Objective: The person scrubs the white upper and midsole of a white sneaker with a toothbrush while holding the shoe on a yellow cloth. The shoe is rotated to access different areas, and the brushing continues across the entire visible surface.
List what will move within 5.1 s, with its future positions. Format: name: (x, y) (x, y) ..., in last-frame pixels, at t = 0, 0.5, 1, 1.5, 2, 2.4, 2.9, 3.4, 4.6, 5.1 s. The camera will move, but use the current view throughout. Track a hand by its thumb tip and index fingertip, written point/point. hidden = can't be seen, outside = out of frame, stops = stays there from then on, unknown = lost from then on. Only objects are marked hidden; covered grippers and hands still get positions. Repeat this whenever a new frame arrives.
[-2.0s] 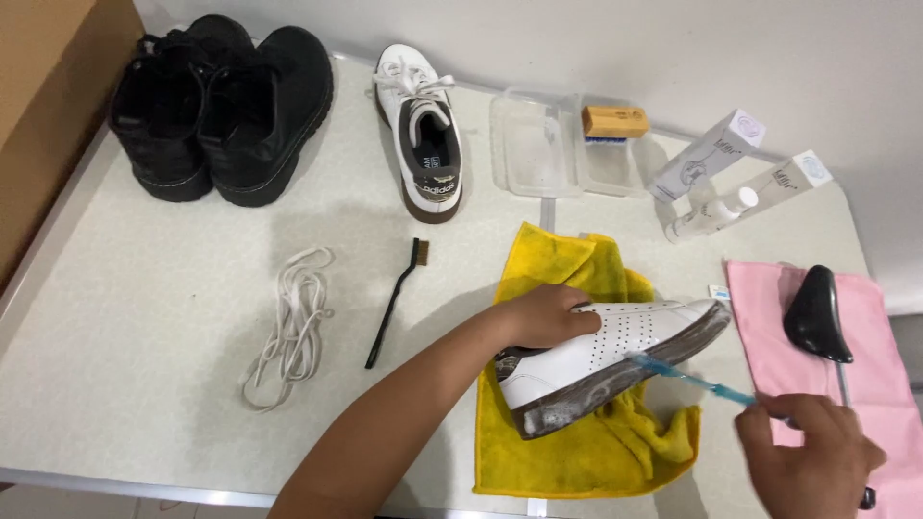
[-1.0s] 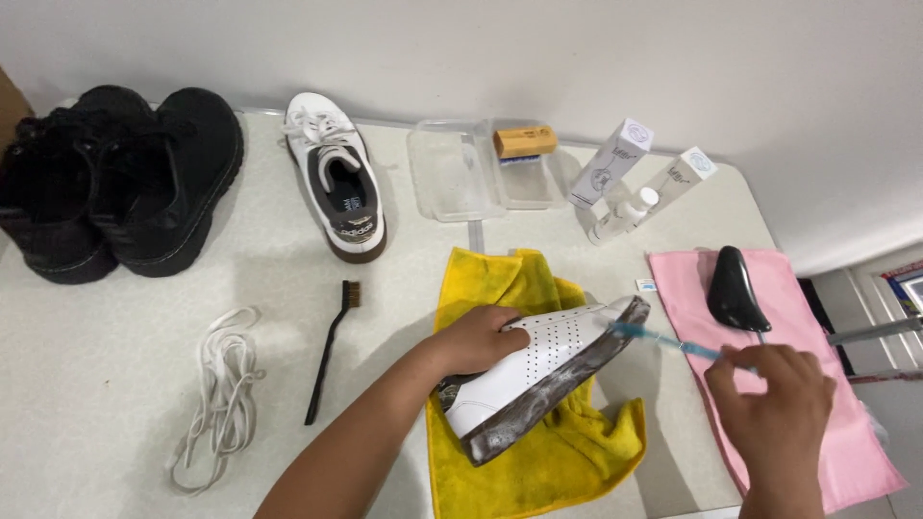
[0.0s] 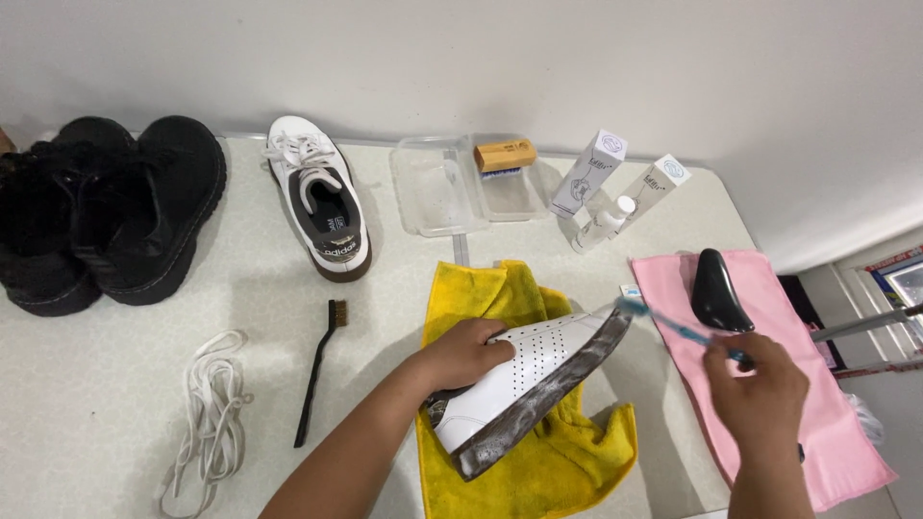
blue toothbrush: (684, 332) (670, 343) (627, 391) (625, 395) (655, 359) (687, 332) (562, 434) (590, 406) (593, 410) (606, 405)
right hand: (714, 348)/(716, 345) (701, 360)/(697, 369) (661, 406)/(661, 406) (655, 406)/(662, 417) (687, 381)/(692, 382) (718, 358)/(720, 359) (595, 455)/(595, 449) (621, 430)/(622, 423) (631, 424)/(626, 419) (633, 426)/(633, 429)

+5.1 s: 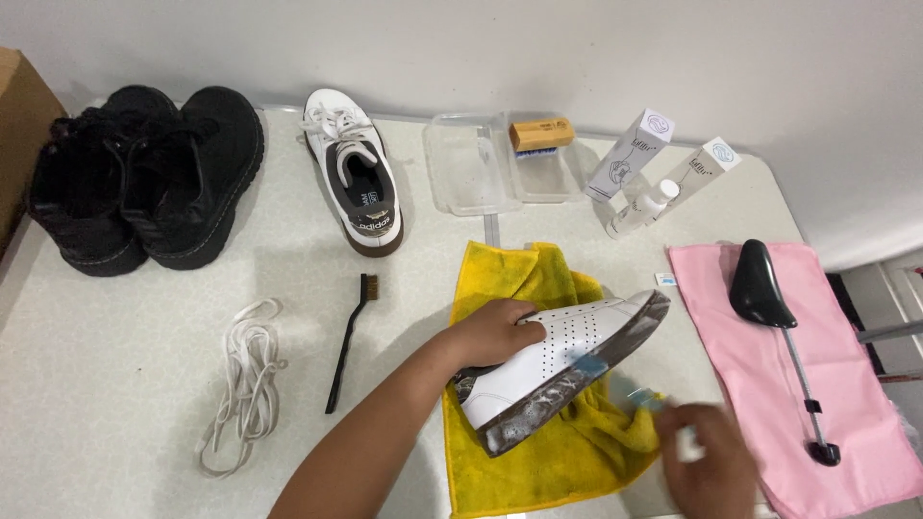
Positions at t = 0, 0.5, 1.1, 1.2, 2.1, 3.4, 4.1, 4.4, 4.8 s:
blue toothbrush: (636, 395) (593, 428) (572, 451) (608, 408) (631, 403) (725, 338) (708, 342) (629, 402) (706, 333)
right hand: (664, 418)/(663, 421) (626, 449)/(620, 456) (613, 465)/(609, 470) (654, 426)/(655, 432) (676, 426)/(670, 432) (759, 367)/(759, 366) (741, 369)/(742, 367) (658, 423)/(663, 425) (733, 360)/(734, 363)

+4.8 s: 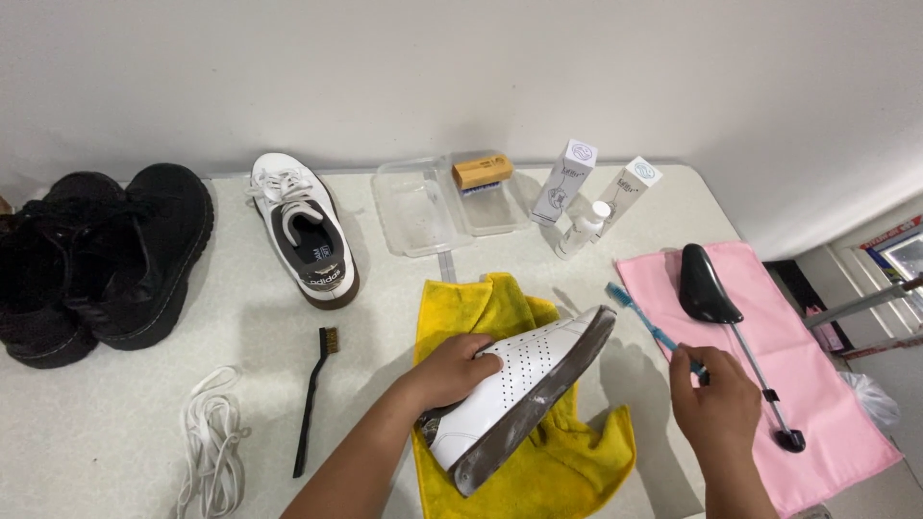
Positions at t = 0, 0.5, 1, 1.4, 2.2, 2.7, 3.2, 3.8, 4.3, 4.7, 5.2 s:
blue toothbrush: (656, 332) (596, 410) (582, 416) (617, 351) (612, 363) (649, 326) (648, 360) (637, 368) (569, 437) (551, 464) (538, 471)
right hand: (682, 354)/(686, 357) (624, 428)/(623, 434) (614, 426)/(619, 431) (648, 362)/(657, 363) (640, 371)/(643, 373) (672, 342)/(676, 345) (676, 376)/(683, 377) (664, 392)/(671, 394) (611, 456)/(601, 454) (577, 474)/(577, 480) (568, 481)/(571, 485)

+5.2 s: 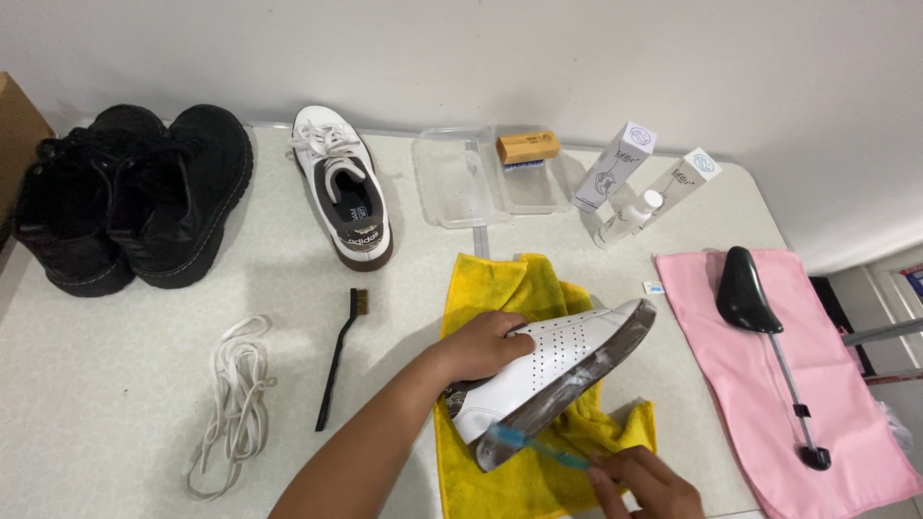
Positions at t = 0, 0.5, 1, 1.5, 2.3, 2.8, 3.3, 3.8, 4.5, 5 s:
blue toothbrush: (558, 456) (617, 405) (681, 330) (697, 336) (675, 348) (657, 365) (684, 344) (680, 350) (673, 343) (654, 394)
right hand: (589, 469)/(590, 474) (643, 427)/(651, 422) (708, 354)/(706, 375) (724, 363)/(719, 386) (699, 372)/(697, 397) (684, 384)/(678, 386) (711, 364)/(710, 375) (705, 375)/(711, 379) (699, 367)/(701, 375) (683, 414)/(683, 422)

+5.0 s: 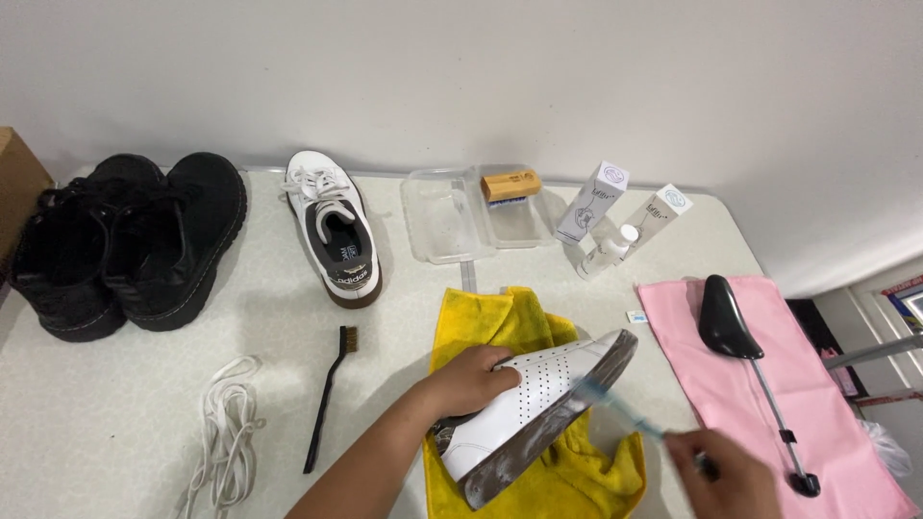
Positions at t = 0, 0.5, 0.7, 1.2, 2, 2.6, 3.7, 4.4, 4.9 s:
blue toothbrush: (640, 424) (604, 436) (661, 410) (603, 437) (618, 422) (674, 385) hidden (670, 353) (539, 491)
right hand: (669, 443)/(669, 451) (630, 458)/(630, 461) (682, 435)/(689, 434) (629, 463)/(626, 462) (643, 440)/(644, 441) (695, 408)/(700, 432) unknown

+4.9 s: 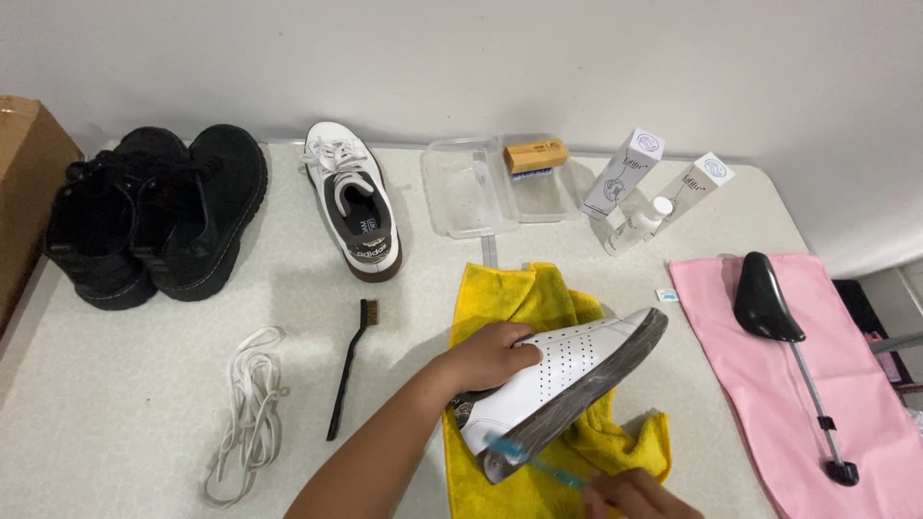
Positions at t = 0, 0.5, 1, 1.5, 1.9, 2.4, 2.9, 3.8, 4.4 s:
blue toothbrush: (560, 474) (568, 457) (692, 341) (700, 328) (618, 386) (638, 374) (574, 431) (540, 490) (565, 466)
right hand: (590, 481)/(588, 486) (599, 473)/(596, 473) (722, 355)/(725, 349) (709, 313)/(735, 317) (628, 367)/(652, 364) (643, 366)/(669, 372) (600, 408)/(627, 419) (561, 489)/(583, 474) (600, 471)/(611, 465)

